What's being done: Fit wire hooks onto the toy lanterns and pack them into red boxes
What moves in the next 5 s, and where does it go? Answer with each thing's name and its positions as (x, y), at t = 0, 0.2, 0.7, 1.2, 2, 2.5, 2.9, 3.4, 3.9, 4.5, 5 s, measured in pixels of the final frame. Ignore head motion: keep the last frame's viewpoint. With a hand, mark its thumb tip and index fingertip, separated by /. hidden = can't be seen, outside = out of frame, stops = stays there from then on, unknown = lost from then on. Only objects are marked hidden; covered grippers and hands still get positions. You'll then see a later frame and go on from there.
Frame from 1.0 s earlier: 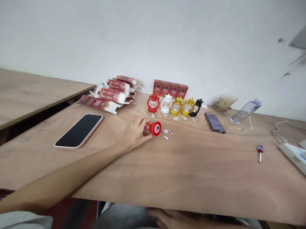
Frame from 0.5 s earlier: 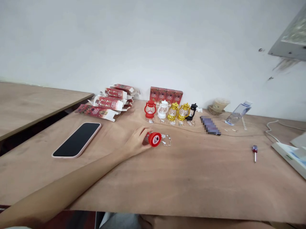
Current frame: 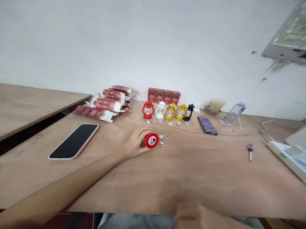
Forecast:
red toy lantern: (151, 141) (151, 141) (151, 140) (152, 144) (151, 137) (154, 146) (153, 144) (155, 145) (155, 146) (154, 144) (154, 143)
small silver button battery: hidden hidden hidden hidden hidden hidden (164, 142) (162, 145) (158, 146) hidden hidden
left hand: (151, 145)/(153, 132) (151, 146)/(153, 133) (152, 145)/(153, 133) (153, 148)/(154, 136) (149, 143)/(150, 129) (152, 151)/(155, 137) (152, 148)/(155, 137) (154, 149)/(156, 138) (155, 149)/(157, 139) (154, 147)/(155, 137) (152, 146)/(154, 136)

